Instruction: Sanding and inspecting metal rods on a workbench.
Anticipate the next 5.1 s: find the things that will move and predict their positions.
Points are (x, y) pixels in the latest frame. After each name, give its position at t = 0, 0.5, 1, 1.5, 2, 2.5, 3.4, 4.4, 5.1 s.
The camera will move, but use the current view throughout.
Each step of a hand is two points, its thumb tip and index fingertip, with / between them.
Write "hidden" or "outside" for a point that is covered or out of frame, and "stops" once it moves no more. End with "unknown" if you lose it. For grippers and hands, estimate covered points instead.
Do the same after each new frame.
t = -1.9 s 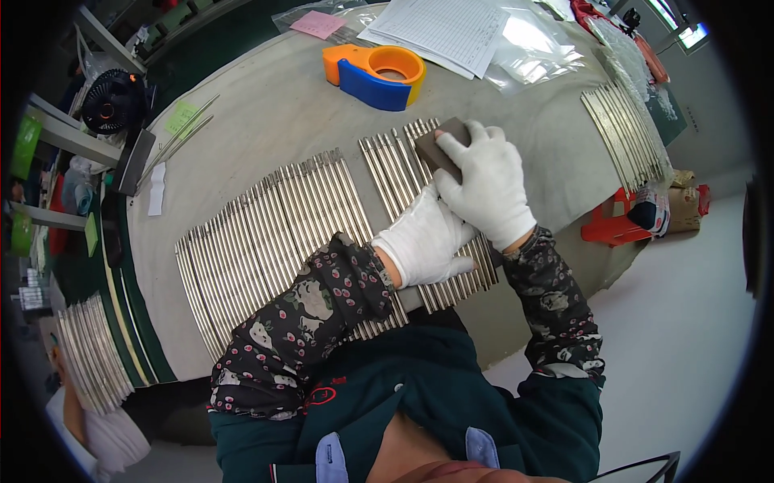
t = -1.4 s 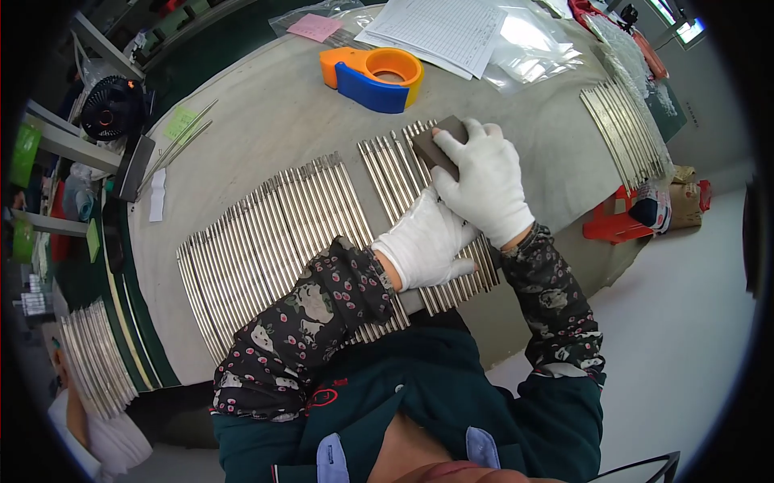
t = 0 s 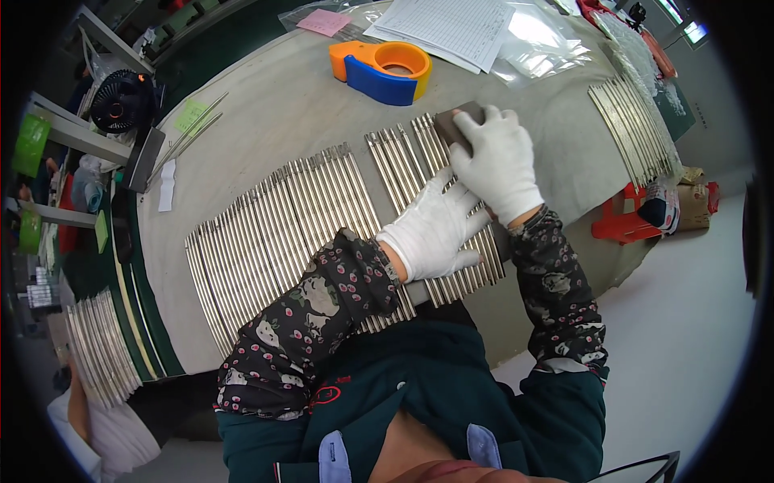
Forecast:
dark brown sanding block: (462, 130) (527, 149) (526, 145) (523, 142) (526, 142) (533, 143) (540, 138) stops
small batch of shiny metal rods: (457, 203) (460, 194) (472, 201) (477, 200) (473, 191) (467, 201) stops
wide batch of shiny metal rods: (336, 227) (336, 227) (336, 227) (374, 224) (388, 218) (399, 216) (402, 219) (402, 219) (395, 225)
wide batch of shiny metal rods: (244, 260) (244, 260) (244, 260) (244, 260) (244, 260) (244, 260) (275, 271) (275, 279) (255, 287)
left hand: (475, 259)/(488, 207) (478, 254)/(493, 204) (421, 348)/(467, 295) (443, 348)/(490, 305) (460, 326)/(491, 284) (442, 321)/(476, 264) (360, 350)/(349, 282) (375, 348)/(377, 284) (392, 335)/(395, 273)
right hand: (462, 146)/(462, 115) (518, 162)/(527, 130) (516, 157)/(527, 127) (512, 153)/(524, 123) (515, 153)/(527, 124) (523, 156)/(534, 127) (533, 152)/(541, 122) stops

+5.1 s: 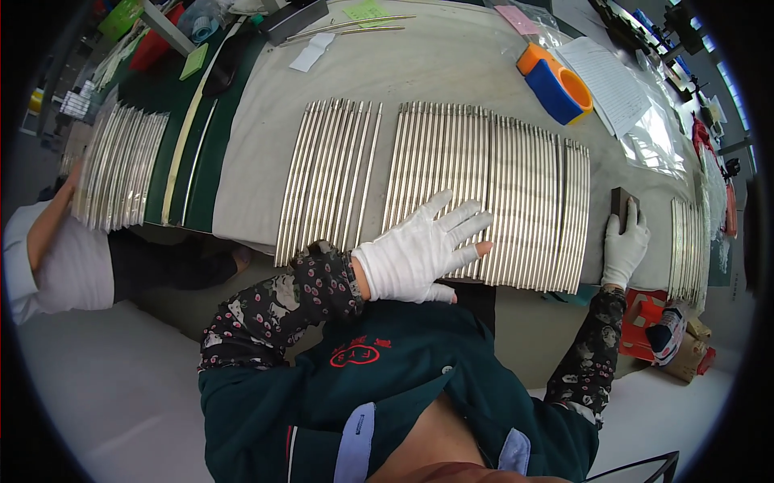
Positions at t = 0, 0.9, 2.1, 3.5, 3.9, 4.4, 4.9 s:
wide batch of shiny metal rods: (514, 204) (512, 199) (512, 199) (527, 210) (492, 199) (502, 200) (493, 198)
wide batch of shiny metal rods: (353, 185) (339, 185) (382, 190) (424, 193) (406, 174) (408, 164) (408, 164)
left hand: (449, 299)/(487, 244) (358, 261)/(365, 188) (361, 300)/(386, 221) (430, 260)/(470, 189) (469, 219)/(500, 174) (514, 228)/(543, 185) (497, 234)/(536, 188)
right hand: (616, 218)/(632, 199) (621, 220)/(636, 202) (623, 214)/(637, 196) (614, 214)/(632, 198) (596, 203)/(620, 181) (553, 243)/(567, 202) (538, 252)/(555, 202)

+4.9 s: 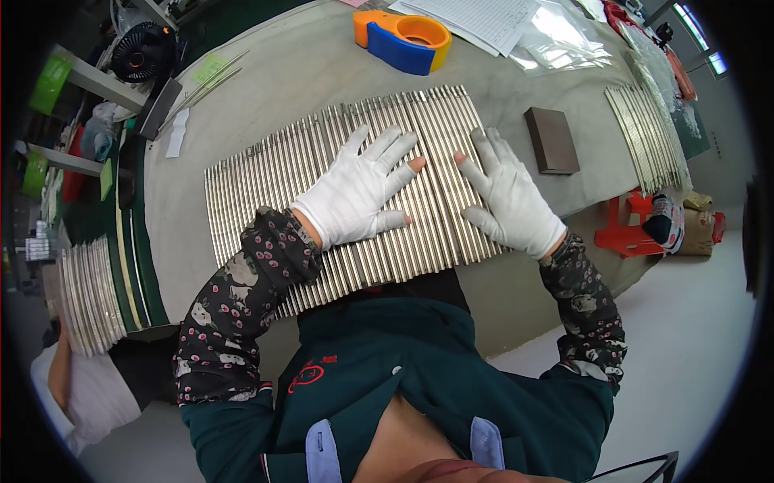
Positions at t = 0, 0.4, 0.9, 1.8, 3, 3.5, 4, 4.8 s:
small batch of shiny metal rods: (472, 171) (465, 167) (475, 169) (481, 166) (511, 157) (507, 155) (509, 158) (512, 161)
wide batch of shiny metal rods: (387, 187) (380, 188) (388, 185) (392, 187) (407, 193) stops
left hand: (408, 220)/(428, 156) (416, 294)/(453, 222) (439, 289)/(474, 217) (446, 238)/(471, 176) (441, 111)/(414, 83) (441, 114)/(418, 86) (453, 116)/(431, 89) (458, 93)/(442, 75)
right hand: (464, 217)/(458, 158) (466, 247)/(459, 182) (475, 240)/(475, 175) (482, 262)/(488, 199) (481, 262)/(480, 227) (491, 252)/(496, 224) (482, 250)/(487, 228) (482, 252)/(490, 239)

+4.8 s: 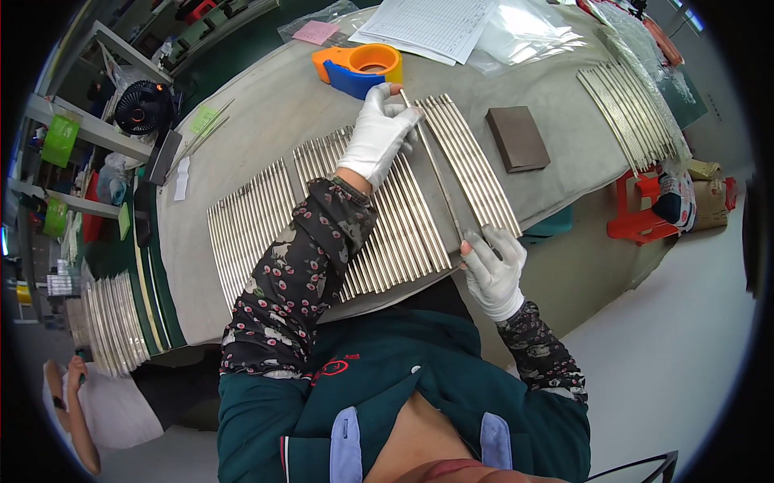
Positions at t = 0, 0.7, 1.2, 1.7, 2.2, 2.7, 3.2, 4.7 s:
dark brown sanding block: (518, 139) (516, 130) (488, 164) (493, 160) (498, 153) (500, 163) (513, 176) (562, 220)
left hand: (414, 109)/(399, 94) (402, 120)/(401, 116) (404, 121)/(404, 117) (405, 122)/(402, 118) (404, 121)/(402, 117) (404, 122)/(402, 118) (407, 120)/(403, 118) (492, 248)/(486, 184)
right hand: (462, 259)/(463, 246) (498, 142)/(519, 109) (475, 188)/(482, 147) (479, 181)/(490, 140) (481, 173)/(491, 133) (490, 187)/(499, 146) (494, 202)/(503, 158) (549, 239)/(565, 198)

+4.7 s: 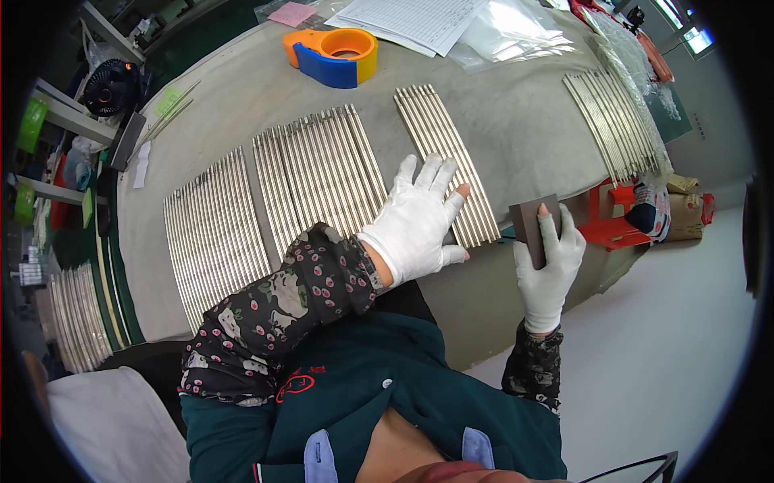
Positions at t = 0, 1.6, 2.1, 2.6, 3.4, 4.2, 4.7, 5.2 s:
dark brown sanding block: (537, 228) hidden hidden hidden (511, 124) stops
wide batch of shiny metal rods: (324, 191) (327, 196) (311, 184) (332, 186) (331, 204) (335, 202) (327, 202) (323, 201)
left hand: (462, 253)/(460, 185) (433, 241)/(433, 204) (422, 252)/(419, 193) (442, 268)/(441, 209) (428, 312)/(445, 251) (420, 324)/(442, 262) (424, 324)/(445, 262) (405, 285)/(414, 218)

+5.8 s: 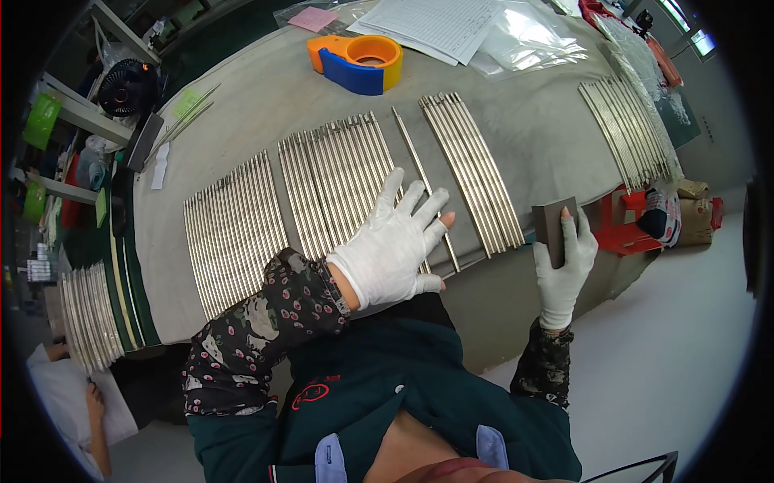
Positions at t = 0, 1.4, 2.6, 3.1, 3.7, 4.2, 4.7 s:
dark brown sanding block: (556, 229) (565, 227) (528, 233) (526, 229) (525, 234) (522, 230) (539, 220)
wide batch of shiny metal rods: (345, 197) (366, 223) stops
single shiny metal rod: hidden hidden hidden hidden (469, 164) (461, 161) (419, 155)
left hand: (440, 282)/(444, 212) (493, 264)/(512, 219) (419, 103)/(424, 88) (420, 104)/(427, 96) (435, 85)/(432, 80) (421, 73)/(421, 79) (364, 64)/(370, 67)
right hand: (540, 244)/(567, 209) (546, 242)/(574, 208) (501, 260)/(537, 211) (501, 257)/(534, 209) (495, 253)/(536, 217) (492, 249)/(534, 214) (510, 241)/(557, 200)

